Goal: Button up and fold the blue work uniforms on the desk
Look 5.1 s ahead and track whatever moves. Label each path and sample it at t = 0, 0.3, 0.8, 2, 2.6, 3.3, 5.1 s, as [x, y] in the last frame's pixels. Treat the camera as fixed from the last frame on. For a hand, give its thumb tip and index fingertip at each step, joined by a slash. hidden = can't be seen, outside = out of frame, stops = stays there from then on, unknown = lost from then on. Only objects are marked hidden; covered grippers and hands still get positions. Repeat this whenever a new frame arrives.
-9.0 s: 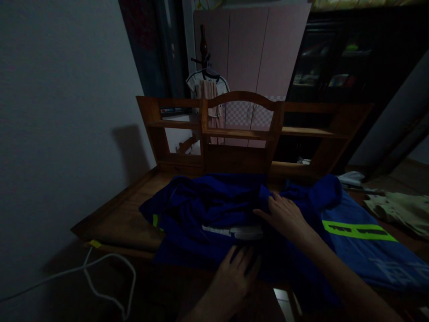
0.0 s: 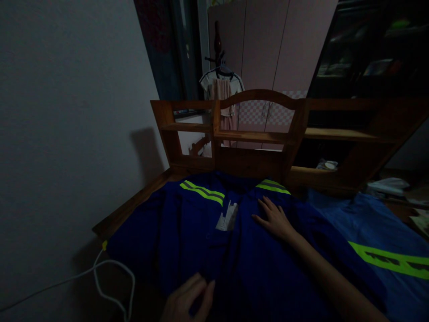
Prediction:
dark blue work jacket with reflective stripes: [231, 250] [236, 247] [233, 238] [238, 243] [236, 241] [236, 242] [239, 253]
left hand: [215, 266]/[215, 276] [244, 209]/[237, 204] [235, 201]/[241, 198] [248, 225]/[263, 215] [251, 232]/[258, 223] [239, 209]/[236, 183] [260, 303]/[268, 278]
right hand: [256, 216]/[259, 200] [258, 215]/[260, 200] [254, 204]/[248, 198] [277, 201]/[262, 184] [262, 206]/[257, 190] [275, 230]/[263, 219] [251, 202]/[250, 195]

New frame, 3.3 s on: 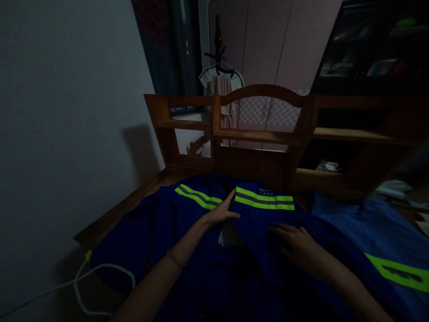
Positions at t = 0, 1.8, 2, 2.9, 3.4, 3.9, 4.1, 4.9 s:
dark blue work jacket with reflective stripes: [238, 258] [241, 270] [249, 272] [249, 261] [249, 254] [246, 252] [246, 253] [243, 256]
left hand: [242, 218]/[238, 188] outside/[276, 302] outside/[298, 306] [245, 203]/[244, 203] [246, 209]/[244, 206] [244, 207]/[245, 205] [245, 206]/[245, 204] [243, 210]/[241, 208]
right hand: [283, 243]/[268, 229] [255, 209]/[253, 201] [264, 211]/[261, 203] [261, 212]/[257, 209] [254, 208]/[250, 207] [251, 206]/[250, 207] [250, 208]/[250, 208] [248, 210]/[247, 211]

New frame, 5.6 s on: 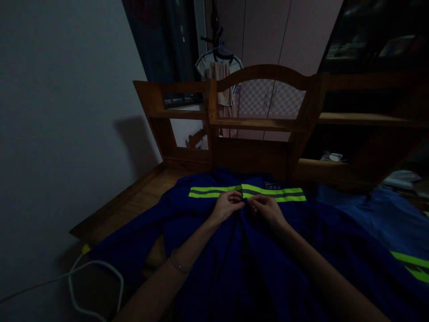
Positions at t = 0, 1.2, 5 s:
dark blue work jacket with reflective stripes: [243, 250] [251, 230] [270, 271]
left hand: [246, 205]/[242, 198] [188, 144]/[188, 139] [272, 210]/[261, 206]
right hand: [249, 198]/[250, 205] [343, 163]/[341, 156] unknown

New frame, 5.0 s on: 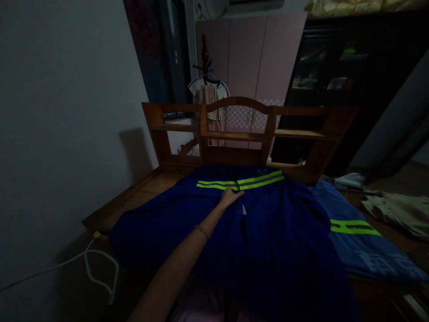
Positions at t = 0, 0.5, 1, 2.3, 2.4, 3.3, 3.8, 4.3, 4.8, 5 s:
dark blue work jacket with reflective stripes: [243, 233] [238, 226] [240, 219] [240, 211] [240, 211] [243, 207] [243, 210] [242, 212] stops
left hand: [244, 193]/[238, 192] [238, 177]/[238, 179] [242, 198]/[238, 202] [238, 207]/[238, 203] [238, 208]/[237, 204] [242, 195]/[244, 197] [243, 199]/[244, 201] [241, 199]/[241, 203] [241, 201]/[243, 204] [243, 199]/[245, 202]

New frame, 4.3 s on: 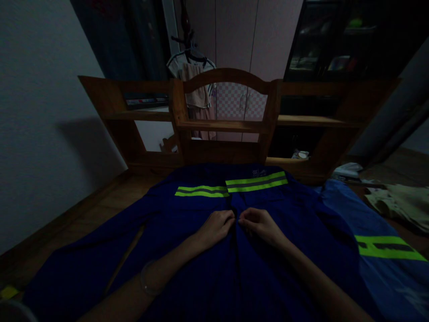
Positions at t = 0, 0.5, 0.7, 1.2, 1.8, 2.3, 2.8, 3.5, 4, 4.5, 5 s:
dark blue work jacket with reflective stripes: [237, 241] [236, 247] [237, 247] [236, 247] [235, 248] [234, 248] [235, 248] [235, 250] [235, 248] [238, 251] [242, 259]
left hand: [235, 219]/[234, 225] [235, 224]/[238, 228] [237, 221]/[240, 224] [237, 219]/[235, 229] [238, 218]/[233, 226] [237, 220]/[235, 226] [236, 228]/[238, 226] [237, 225]/[233, 230] [237, 227]/[237, 230] [238, 228]/[241, 227] [244, 225]/[244, 223]
right hand: [241, 220]/[241, 221] [242, 223]/[241, 222] [246, 215]/[244, 219] [241, 226]/[241, 224] [240, 224]/[241, 221] [240, 225]/[238, 222] [241, 224]/[239, 223] [242, 230]/[239, 224] [242, 226]/[242, 226] [245, 229]/[244, 228] [250, 228]/[247, 226]

